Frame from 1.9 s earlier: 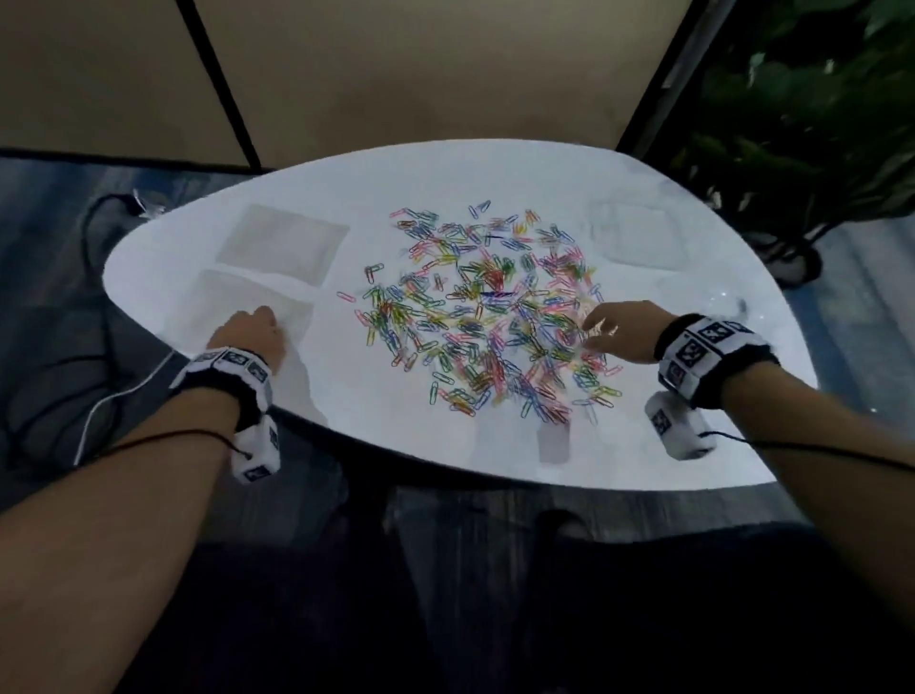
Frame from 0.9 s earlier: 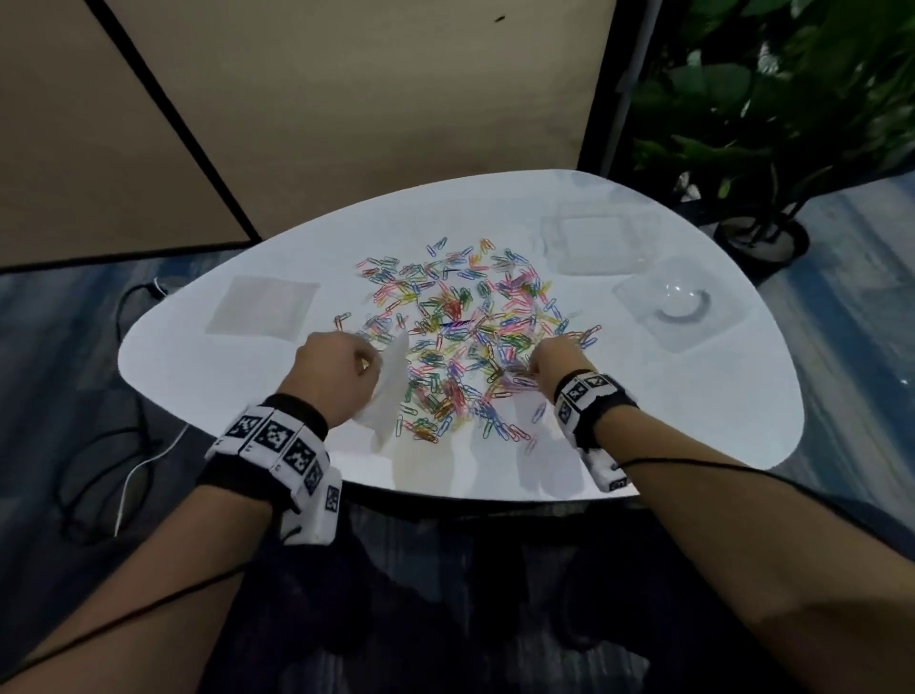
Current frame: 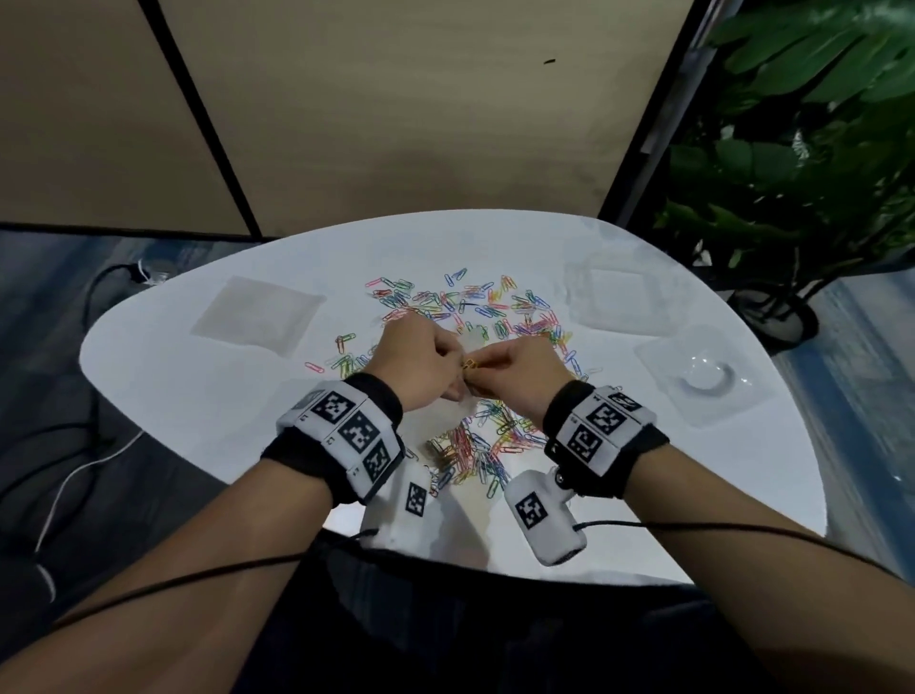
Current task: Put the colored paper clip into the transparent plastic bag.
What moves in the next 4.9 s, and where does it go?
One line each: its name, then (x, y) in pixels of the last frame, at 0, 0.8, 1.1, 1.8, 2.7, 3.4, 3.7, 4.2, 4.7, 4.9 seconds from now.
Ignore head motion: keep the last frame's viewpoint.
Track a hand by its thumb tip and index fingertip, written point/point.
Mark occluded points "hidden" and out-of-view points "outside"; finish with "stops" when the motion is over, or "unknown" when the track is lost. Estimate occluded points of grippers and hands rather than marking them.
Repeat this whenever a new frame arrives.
transparent plastic bag: (437, 422) (457, 389) (452, 391) (455, 416) (458, 394) (448, 392) (449, 392) (446, 409) (443, 422) (443, 423)
bunch of colored paper clips: hidden hidden (544, 392) (477, 366) hidden hidden hidden hidden hidden hidden
bunch of colored paper clips: hidden hidden hidden hidden hidden (530, 408) (533, 380) (463, 371) (466, 361) hidden
left hand: (446, 355)/(459, 368) (437, 338)/(451, 357) (432, 347)/(440, 364) (458, 348)/(468, 364) (436, 345)/(446, 358) (422, 347)/(436, 355) (431, 347)/(444, 357) (444, 344)/(454, 350) (454, 348)/(468, 349) (448, 353)/(463, 361)
right hand: (469, 378)/(463, 372) (567, 420)/(585, 379) (563, 408)/(541, 391) (481, 350)/(473, 350) (515, 363)/(511, 353) (535, 411)/(531, 419) (529, 373)/(534, 376) (468, 365)/(467, 363) (466, 376)/(460, 375) (469, 382)/(462, 400)

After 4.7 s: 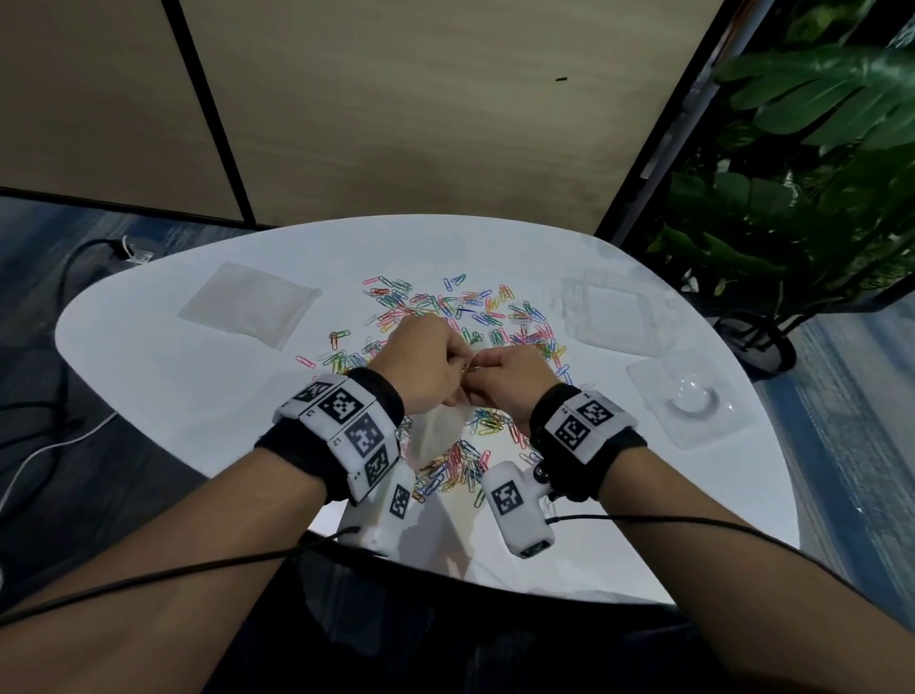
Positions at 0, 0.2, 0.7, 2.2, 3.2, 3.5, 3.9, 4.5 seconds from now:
transparent plastic bag: (437, 428) (438, 429) (441, 396) (439, 427) (434, 395) (429, 393) (428, 399) (429, 421)
bunch of colored paper clips: hidden hidden hidden hidden hidden (478, 420) (503, 408) (450, 368)
left hand: (456, 355)/(469, 356) (450, 359)/(464, 367) (429, 348)/(447, 360) (453, 351)/(464, 363) (419, 347)/(433, 347) (412, 346)/(424, 347) (410, 348)/(427, 346) (432, 351)/(441, 358)
right hand: (465, 383)/(459, 381) (467, 389)/(460, 407) (543, 457)/(560, 399) (457, 381)/(461, 374) (506, 475)/(513, 409) (491, 433)/(470, 413) (499, 412)/(502, 408) (462, 377)/(447, 367)

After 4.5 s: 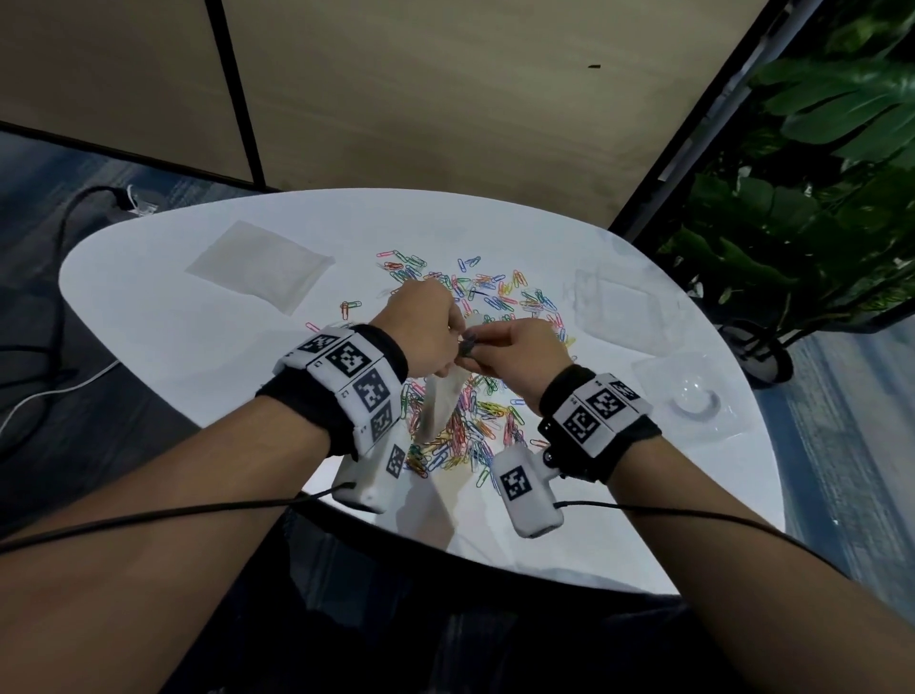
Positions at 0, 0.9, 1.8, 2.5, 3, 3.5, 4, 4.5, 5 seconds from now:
transparent plastic bag: (442, 396) (428, 366) (428, 387) (434, 365) (427, 368) (427, 369) (421, 393) (423, 390) (399, 345)
bunch of colored paper clips: hidden (458, 400) (453, 334) hidden hidden hidden hidden hidden hidden
bunch of colored paper clips: hidden hidden hidden hidden (472, 403) (481, 334) hidden hidden hidden
left hand: (451, 327)/(459, 335) (415, 315)/(429, 326) (432, 314)/(443, 322) (417, 311)/(430, 324) (416, 318)/(430, 322) (432, 318)/(443, 320) (436, 321)/(451, 332) (424, 311)/(444, 324) (385, 281)/(403, 285)
right hand: (477, 356)/(463, 344) (465, 411)/(460, 404) (456, 333)/(451, 331) (493, 419)/(502, 371) (484, 407)/(474, 407) (488, 324)/(483, 322) (443, 345)/(438, 340) (450, 336)/(431, 342) (514, 529)/(542, 468)

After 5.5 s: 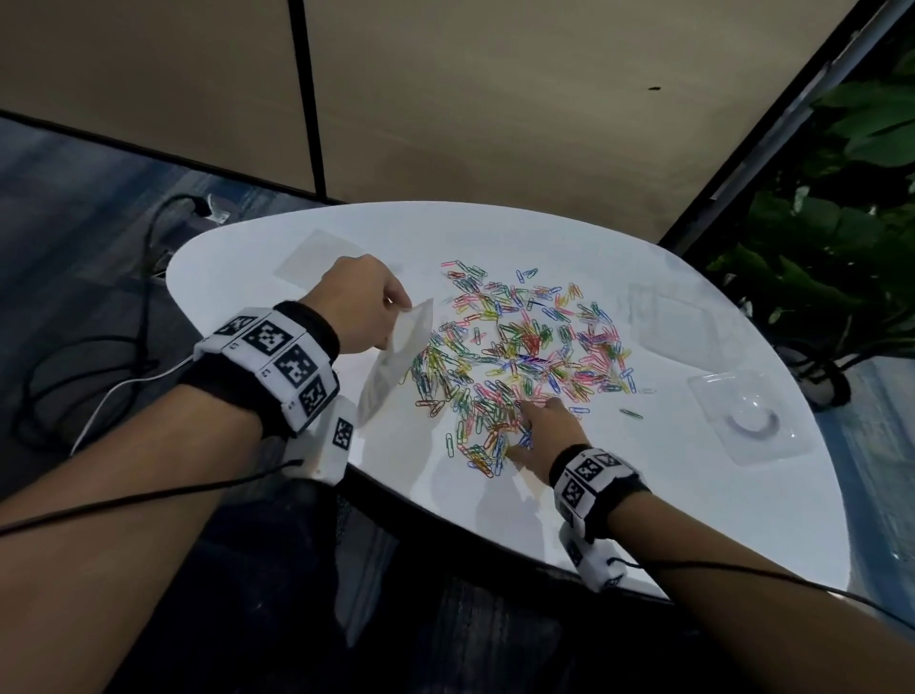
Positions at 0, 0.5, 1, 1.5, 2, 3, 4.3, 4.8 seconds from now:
transparent plastic bag: (396, 359) (401, 363) (423, 386) (416, 370) (413, 371) (425, 389) (434, 389) (448, 393)
bunch of colored paper clips: (515, 432) (532, 388) (437, 344) hidden hidden hidden hidden hidden
left hand: (388, 300)/(406, 307) (396, 311)/(412, 317) (424, 324)/(436, 331) (410, 320)/(420, 320) (401, 328)/(418, 320) (431, 319)/(445, 333) (448, 324)/(460, 339) (458, 326)/(475, 335)
right hand: (513, 445)/(524, 412) (527, 396)/(531, 390) (439, 341)/(439, 342) (490, 445)/(509, 392) (508, 416)/(495, 416) (467, 345)/(452, 341) (465, 342)/(461, 339) (471, 356)/(463, 351)

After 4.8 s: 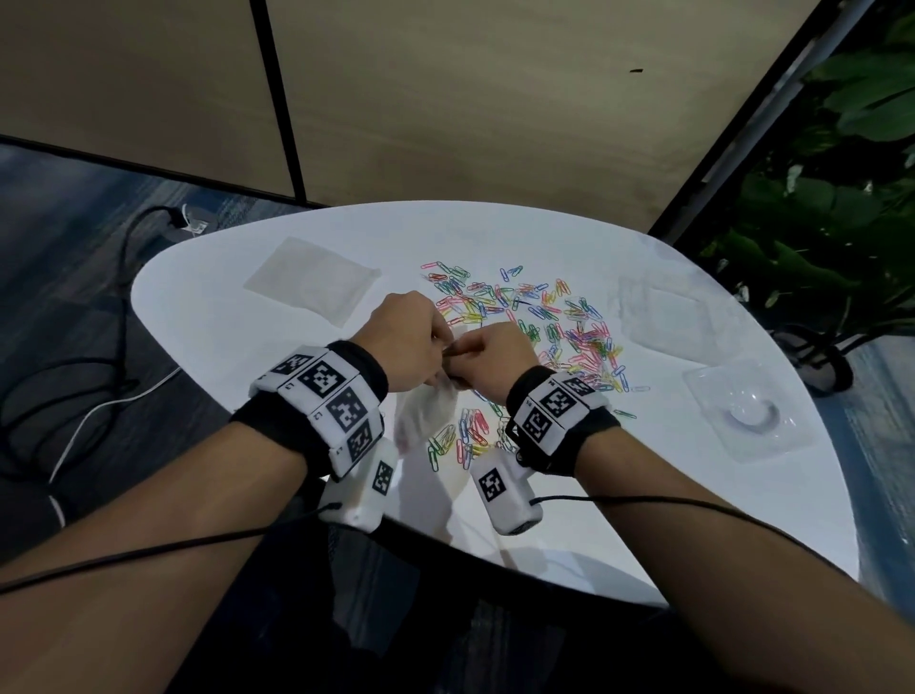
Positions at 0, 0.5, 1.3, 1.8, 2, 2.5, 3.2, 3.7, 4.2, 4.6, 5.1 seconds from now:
transparent plastic bag: (425, 408) (422, 387) (415, 386) (421, 389) (415, 407) (421, 389) (412, 387) (413, 387) (414, 406) (415, 388) (400, 386)
bunch of colored paper clips: hidden hidden (494, 403) (477, 343) (438, 354) hidden hidden hidden hidden hidden hidden
left hand: (432, 336)/(451, 344) (409, 329)/(424, 332) (401, 341)/(417, 334) (410, 340)/(427, 338) (416, 345)/(437, 349) (410, 337)/(426, 339) (396, 332)/(414, 333) (403, 340)/(417, 335) (417, 340)/(433, 342) (399, 331)/(416, 336) (381, 343)/(396, 332)
right hand: (449, 366)/(441, 361) (578, 385)/(584, 362) (509, 413)/(498, 406) (484, 330)/(478, 329) (441, 354)/(444, 347) (490, 353)/(484, 350) (489, 426)/(469, 392) (498, 386)/(496, 381) (443, 358)/(434, 349) (478, 378)/(479, 355) (485, 500)/(495, 424)

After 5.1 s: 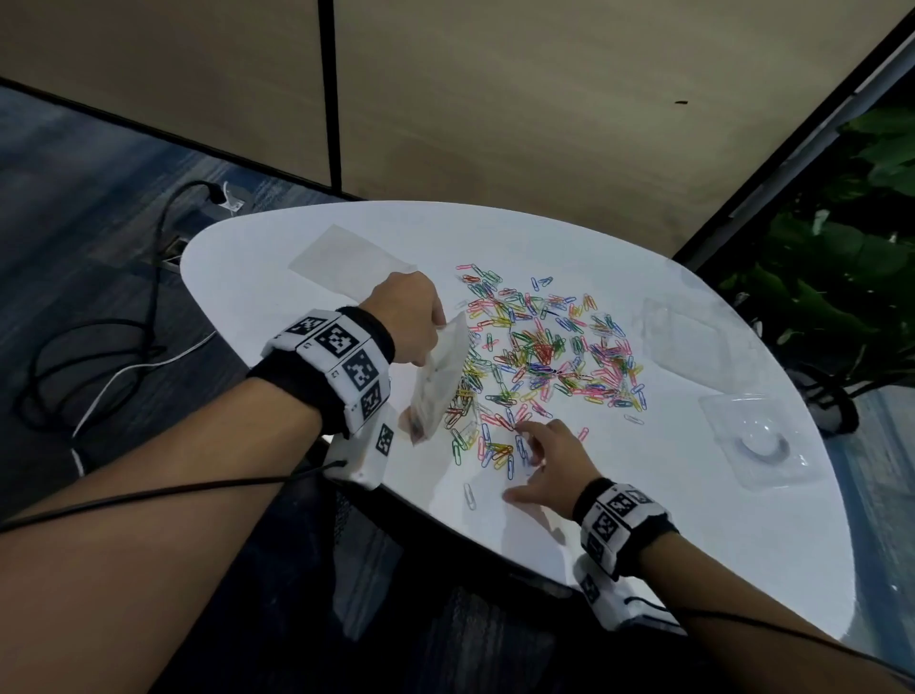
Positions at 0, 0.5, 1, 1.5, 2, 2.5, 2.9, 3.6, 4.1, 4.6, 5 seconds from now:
transparent plastic bag: (437, 378) (436, 374) (444, 376) (437, 375) (391, 364) (380, 361) (385, 361) (381, 372) (322, 330) (355, 342) (367, 343)
bunch of colored paper clips: hidden (482, 423) (498, 340) hidden hidden hidden hidden hidden hidden hidden hidden
bunch of colored paper clips: hidden hidden hidden hidden hidden (441, 385) (472, 340) hidden hidden hidden hidden
bunch of colored paper clips: hidden hidden hidden hidden hidden hidden hidden hidden hidden (442, 354) (475, 316)
left hand: (425, 335)/(438, 326) (414, 324)/(429, 328) (429, 323)/(443, 325) (419, 317)/(434, 323) (362, 311)/(386, 315) (354, 303)/(378, 309) (367, 304)/(386, 311) (371, 305)/(393, 312) (302, 288)/(322, 287) (339, 296)/(358, 296) (356, 301)/(376, 301)
right hand: (503, 497)/(517, 426) (494, 418)/(482, 422) (503, 338)/(495, 336) (482, 335)/(471, 326) (447, 466)/(463, 439) (456, 393)/(445, 393) (470, 345)/(473, 342) (403, 328)/(386, 328) (416, 322)/(414, 307) (454, 356)/(449, 356) (477, 316)/(478, 318)

